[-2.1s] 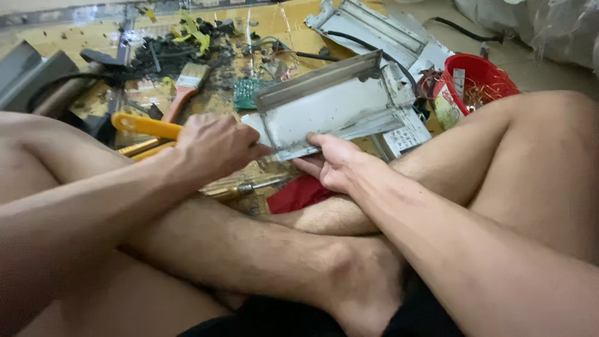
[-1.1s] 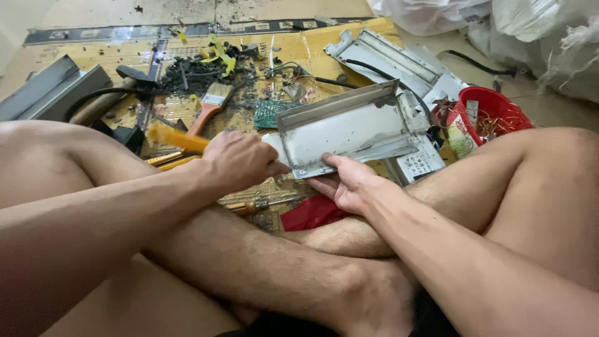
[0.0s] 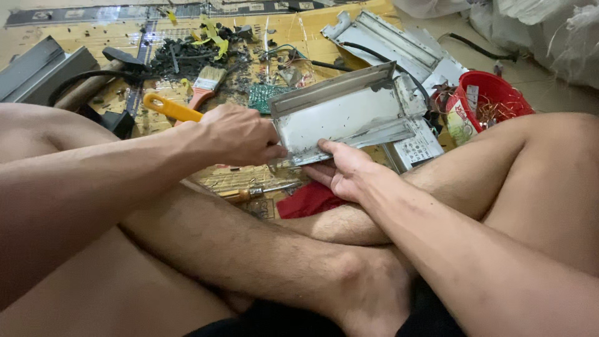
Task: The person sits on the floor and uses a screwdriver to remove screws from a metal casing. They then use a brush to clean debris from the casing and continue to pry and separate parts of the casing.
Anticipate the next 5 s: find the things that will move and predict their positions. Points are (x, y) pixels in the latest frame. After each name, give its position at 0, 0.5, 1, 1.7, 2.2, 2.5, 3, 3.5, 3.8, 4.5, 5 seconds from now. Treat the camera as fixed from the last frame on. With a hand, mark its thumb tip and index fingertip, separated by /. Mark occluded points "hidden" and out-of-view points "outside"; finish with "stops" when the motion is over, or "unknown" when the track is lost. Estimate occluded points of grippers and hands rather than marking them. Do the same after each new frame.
grey open metal casing: (342, 114) (342, 112) (340, 113) (340, 113) (342, 112) (332, 106) (321, 78) (314, 105) (311, 114) (341, 84) (345, 98)
yellow-handled knife: (210, 123) (208, 127) (210, 135) (211, 138) (208, 150) (217, 151) (182, 107) (194, 122) (196, 137) (208, 133) (202, 137)
left hand: (285, 149)/(259, 159) (289, 144)/(263, 156) (293, 150)/(275, 162) (286, 144)/(263, 162) (278, 151)/(262, 161) (284, 145)/(276, 151) (225, 99)/(230, 104) (239, 108)/(245, 117) (256, 126)/(253, 134) (249, 113)/(248, 130) (254, 131)/(242, 139)
right hand: (318, 136)/(319, 146) (319, 135)/(320, 146) (318, 136)/(321, 147) (318, 137)/(320, 146) (355, 123)/(359, 135) (310, 132)/(329, 136) (324, 125)/(331, 119) (304, 140)/(317, 167) (354, 83)/(364, 122) (339, 114)/(329, 122) (343, 120)/(330, 135)

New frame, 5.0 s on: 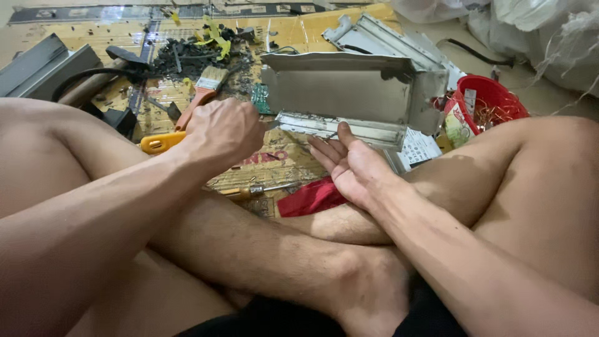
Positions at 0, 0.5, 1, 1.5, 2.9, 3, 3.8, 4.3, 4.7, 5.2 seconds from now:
grey open metal casing: (346, 98) (349, 95) (356, 107) (346, 108) (333, 111) (331, 115) (343, 102) (350, 102) (346, 101) (351, 99)
amber-handled screwdriver: (254, 191) (254, 191) (260, 186) (254, 135) hidden hidden (258, 86) stops
orange-handled paintbrush: (201, 95) (201, 95) (201, 95) (201, 95) (201, 95) (201, 95) (200, 89) (276, 87) (291, 76) (297, 97)
left hand: (256, 130)/(244, 138) (276, 133)/(263, 148) (266, 175)/(245, 170) (260, 149)/(256, 158) (313, 108)/(312, 117) (314, 96)/(310, 107) (253, 115)/(247, 131) (284, 86)/(291, 95) (293, 58)/(303, 71) (293, 81)/(302, 95)
right hand: (344, 120)/(330, 136) (346, 120)/(328, 131) (314, 125)/(311, 141) (336, 118)/(361, 82) (345, 126)/(359, 116) (342, 128)/(356, 113) (360, 122)/(362, 103) (383, 124)/(374, 101) (383, 123)/(369, 101) (382, 122)/(374, 99)

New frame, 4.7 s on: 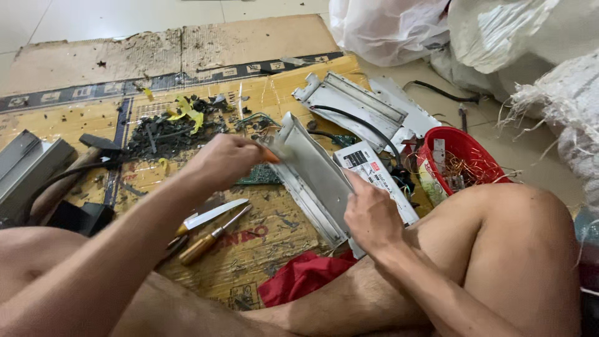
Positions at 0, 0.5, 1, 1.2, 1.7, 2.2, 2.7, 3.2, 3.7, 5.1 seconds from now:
grey open metal casing: (316, 183) (321, 180) (313, 192) (307, 199) (300, 199) (303, 200) (299, 199) (300, 204) (301, 204) (305, 197)
amber-handled screwdriver: (215, 235) (215, 235) (215, 235) (222, 237) (260, 205) hidden hidden hidden hidden hidden
orange-handled paintbrush: (264, 153) (271, 171) (208, 167) stops
left hand: (260, 153)/(272, 159) (262, 172)/(274, 179) (220, 219)/(211, 220) (220, 248)/(212, 232) (271, 216)/(274, 217) (285, 200)/(287, 202) (284, 223)/(286, 218) (283, 214)/(290, 214) (298, 187)/(292, 182) (287, 211)/(289, 194)
right hand: (354, 203)/(340, 177) (353, 201)/(344, 175) (319, 213)/(338, 198) (320, 201)/(351, 199) (316, 212)/(331, 184) (315, 203)/(327, 171) (307, 210)/(324, 174) (313, 216)/(324, 179) (317, 215)/(325, 180) (321, 214)/(331, 179)

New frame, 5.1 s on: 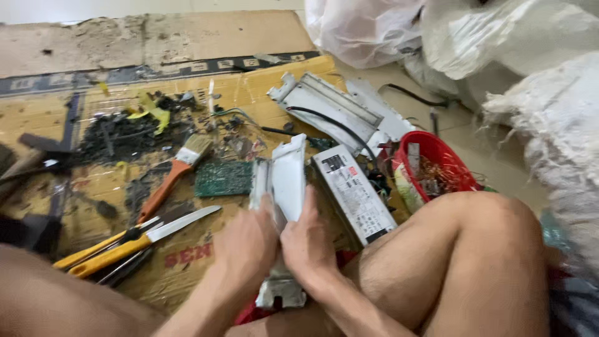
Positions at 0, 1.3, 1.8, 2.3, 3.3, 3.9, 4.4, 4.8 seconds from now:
grey open metal casing: (283, 206) (282, 190) (279, 201) (288, 193) (292, 200) (297, 196) (299, 192) (297, 197)
amber-handled screwdriver: hidden (194, 243) (214, 241) (205, 252) hidden hidden hidden hidden
left hand: (264, 223)/(266, 204) (191, 250)/(205, 246) (208, 247)/(224, 248) (197, 257)/(213, 251) (211, 283)/(215, 287) (224, 280)/(226, 285) (248, 274)/(244, 273) (227, 288)/(221, 286)
right hand: (300, 223)/(309, 186) (252, 223)/(260, 199) (262, 227)/(271, 230) (256, 230)/(251, 232) (257, 231)/(263, 235) stops

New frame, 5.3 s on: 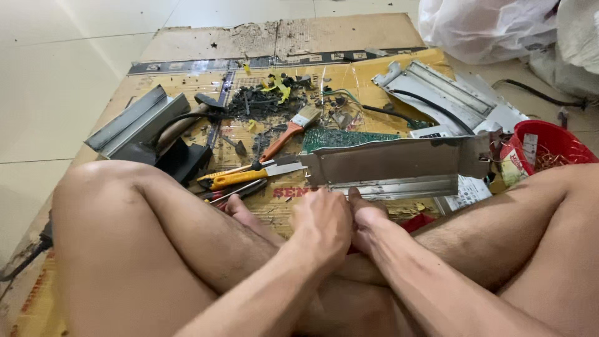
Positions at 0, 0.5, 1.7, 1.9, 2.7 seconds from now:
grey open metal casing: (395, 167) (399, 170) (393, 164) (388, 160) (328, 164)
left hand: (335, 212)/(332, 218) (327, 209)/(330, 214) (324, 195)/(332, 200) (323, 205)/(331, 210) (330, 216)/(336, 207)

